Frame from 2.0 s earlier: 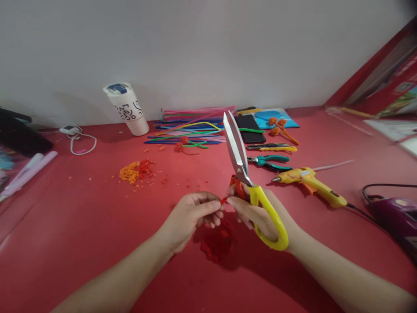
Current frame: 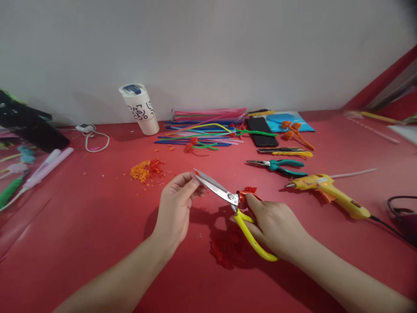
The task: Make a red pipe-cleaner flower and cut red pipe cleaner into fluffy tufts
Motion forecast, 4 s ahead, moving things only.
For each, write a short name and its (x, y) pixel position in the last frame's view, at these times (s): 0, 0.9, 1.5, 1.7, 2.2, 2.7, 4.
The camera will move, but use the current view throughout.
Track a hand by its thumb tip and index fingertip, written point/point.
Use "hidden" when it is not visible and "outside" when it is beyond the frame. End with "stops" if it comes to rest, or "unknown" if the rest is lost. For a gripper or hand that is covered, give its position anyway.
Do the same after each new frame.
yellow-handled scissors: (233, 202) (234, 202) (254, 189) (248, 196) (267, 177) (237, 193) (233, 197)
short red pipe-cleaner piece: (197, 175) (196, 175) (232, 203) (237, 210) (252, 191) hidden hidden
left hand: (199, 180)/(200, 181) (199, 180)/(200, 180) (232, 207)/(231, 209) (239, 218)/(238, 218) (218, 195)/(217, 202) (213, 196)/(213, 199) (223, 225)/(230, 226)
right hand: (235, 214)/(248, 213) (235, 214)/(248, 213) (242, 205)/(242, 209) (240, 211)/(246, 216) (255, 190)/(258, 196) (246, 202)/(252, 200) (240, 210)/(249, 212)

